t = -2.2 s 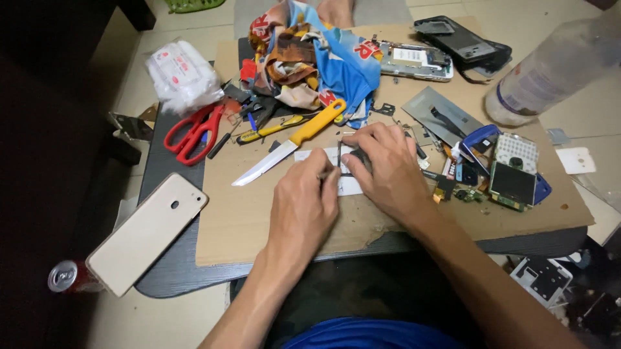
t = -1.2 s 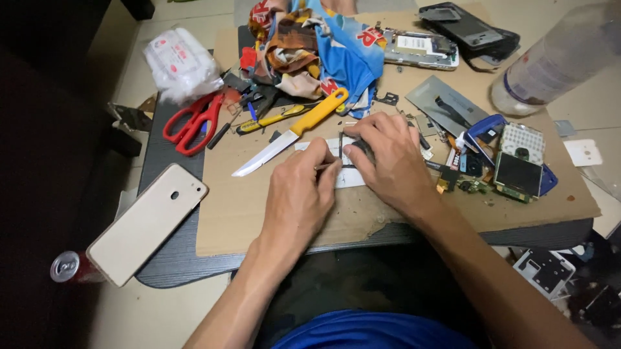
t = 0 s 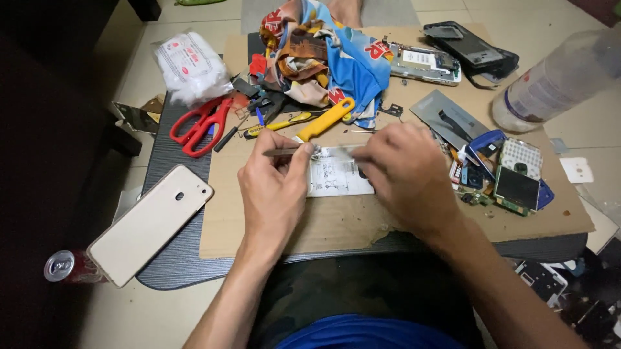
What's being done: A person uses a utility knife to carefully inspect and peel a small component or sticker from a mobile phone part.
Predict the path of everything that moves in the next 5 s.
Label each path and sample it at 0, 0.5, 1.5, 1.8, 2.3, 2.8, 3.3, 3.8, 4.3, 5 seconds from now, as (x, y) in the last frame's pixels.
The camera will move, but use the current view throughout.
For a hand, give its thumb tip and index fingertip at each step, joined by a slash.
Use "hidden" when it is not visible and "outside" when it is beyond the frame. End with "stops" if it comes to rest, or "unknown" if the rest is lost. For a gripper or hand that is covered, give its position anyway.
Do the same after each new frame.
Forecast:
metal tweezers: (288, 151) (321, 153) (325, 176) (318, 151) (310, 154) (318, 159) (325, 179) (320, 163) (319, 152) (322, 145)
black-framed phone screen glass: (347, 154) (360, 165) stops
left hand: (309, 148)/(300, 151) (335, 154)/(330, 155) (340, 175)/(333, 178) (331, 152)/(328, 154) (324, 153)/(320, 156) (336, 160)/(331, 161) (340, 183)/(333, 183) (334, 171)/(329, 167) (333, 154)/(329, 157) (335, 150)/(331, 150)
right hand: (357, 158)/(358, 153) (352, 170)/(350, 145) (354, 170)/(350, 146) (352, 171)/(348, 148) stops

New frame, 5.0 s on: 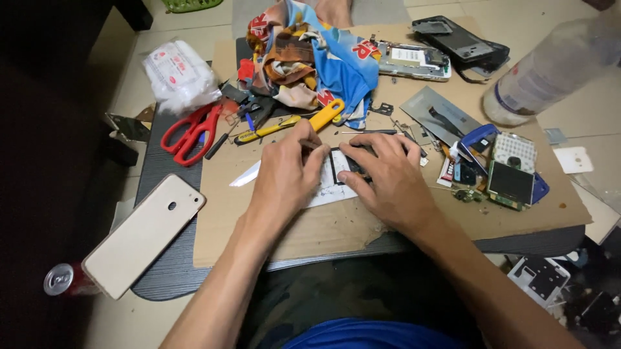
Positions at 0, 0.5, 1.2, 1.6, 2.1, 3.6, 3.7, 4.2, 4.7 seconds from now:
metal tweezers: (310, 144) (312, 153) (308, 142) (306, 140) (282, 146) (280, 157) (290, 168) stops
black-framed phone screen glass: (353, 165) (353, 162) (353, 164) (351, 164) (344, 159) (376, 142) stops
white phone battery: (329, 180) (329, 180) (329, 180) (329, 180) (329, 180) (329, 171) (324, 173) (330, 168) (329, 160)
yellow and black toothbrush: (277, 126) (277, 126) (277, 126) (277, 126) (277, 126) (277, 126) (277, 126) (280, 119) (249, 134)
left hand: (324, 149)/(320, 148) (327, 152)/(324, 153) (321, 144)/(318, 145) (318, 143)/(313, 142) (302, 144)/(295, 145) (295, 156)/(277, 165) (275, 139)/(264, 143) (266, 128)/(261, 114) (243, 149)/(244, 165)
right hand: (342, 172)/(340, 149) (343, 170)/(342, 146) (343, 170)/(341, 145) (340, 170)/(338, 144) (364, 159)/(354, 154) (326, 204)/(332, 140) (330, 202)/(331, 144) (339, 190)/(344, 142) (340, 147)/(350, 142)

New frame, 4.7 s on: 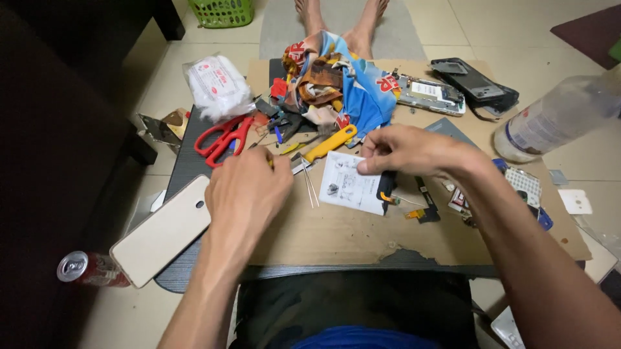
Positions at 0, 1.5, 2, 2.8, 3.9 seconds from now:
white phone battery: (356, 183) (230, 125) (220, 138) (221, 148) (343, 166)
yellow and black toothbrush: (286, 152) (205, 156) (179, 175) (177, 172) (290, 174)
left hand: (276, 164)/(271, 179) (209, 177)/(213, 157) (184, 213)/(191, 174) (183, 187)/(195, 159) (310, 173)/(302, 172)
right hand: (362, 172)/(370, 168) (253, 126)/(250, 128) (240, 136)/(232, 146) (238, 145)/(234, 153) (372, 177)/(358, 183)

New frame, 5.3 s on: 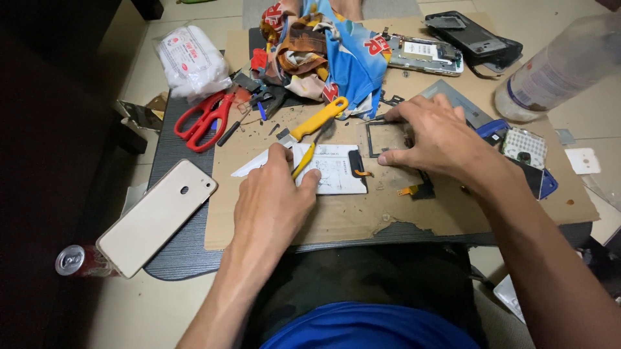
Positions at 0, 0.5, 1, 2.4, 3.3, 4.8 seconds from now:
metal tweezers: (308, 171) (308, 171) (308, 171) (308, 171) (308, 171) (322, 172)
black-framed phone screen glass: (392, 139) (400, 100) (363, 157) (370, 161) (377, 155) (377, 157)
white phone battery: (330, 169) (343, 170) (350, 170) stops
yellow and black toothbrush: (305, 161) (310, 156) (307, 154) (300, 147) (284, 128) (283, 140)
left hand: (313, 175)/(289, 161) (316, 163)/(303, 166) (311, 161)/(300, 164) (293, 163)/(294, 145) (274, 144)/(278, 129) (312, 166)/(321, 171)
right hand: (378, 158)/(389, 119) (406, 105)/(390, 93) (349, 181)/(349, 159) (363, 167)/(353, 145) (369, 147)/(365, 135) (374, 155)/(375, 136)

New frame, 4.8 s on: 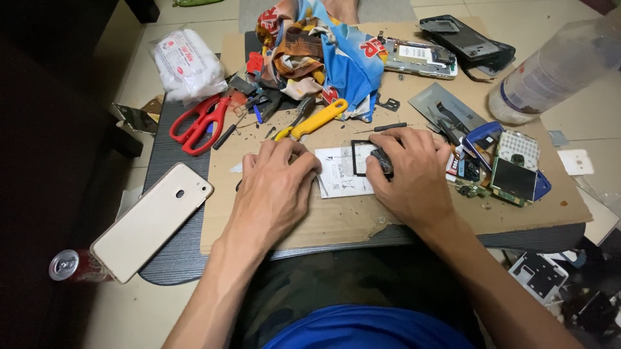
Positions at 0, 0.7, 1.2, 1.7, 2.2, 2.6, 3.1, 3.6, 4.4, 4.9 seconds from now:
metal tweezers: (318, 174) (303, 169) (319, 167) (317, 160) (320, 161) (318, 162) (292, 143) (291, 145) (307, 157) (307, 154)
black-framed phone screen glass: (373, 159) (371, 160) (371, 162) (369, 162) (370, 162) (368, 162) (374, 161) (357, 157) (361, 163) (361, 162)
left hand: (309, 169)/(317, 174) (305, 175)/(305, 167) (313, 190)/(335, 148) (336, 170)/(335, 152) (345, 176)/(339, 169) (340, 175)/(336, 169) (322, 145)/(313, 141) (320, 146)/(310, 142) (329, 165)/(326, 161) (328, 163)/(323, 160)
right hand: (369, 157)/(370, 139) (366, 156)/(366, 139) (368, 159)/(365, 140) (360, 160)/(365, 139) (359, 160)/(365, 139) (358, 162)/(364, 140) (361, 158)/(370, 130) (367, 164)/(352, 159) (351, 171)/(347, 146) (351, 172)/(348, 147)

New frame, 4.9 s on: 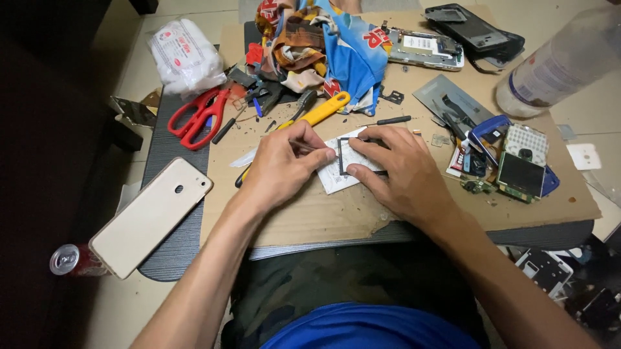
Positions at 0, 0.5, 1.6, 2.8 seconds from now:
left hand: (329, 157)/(324, 153) (327, 157)/(322, 152) (330, 145)/(324, 143) (326, 139)/(323, 137)

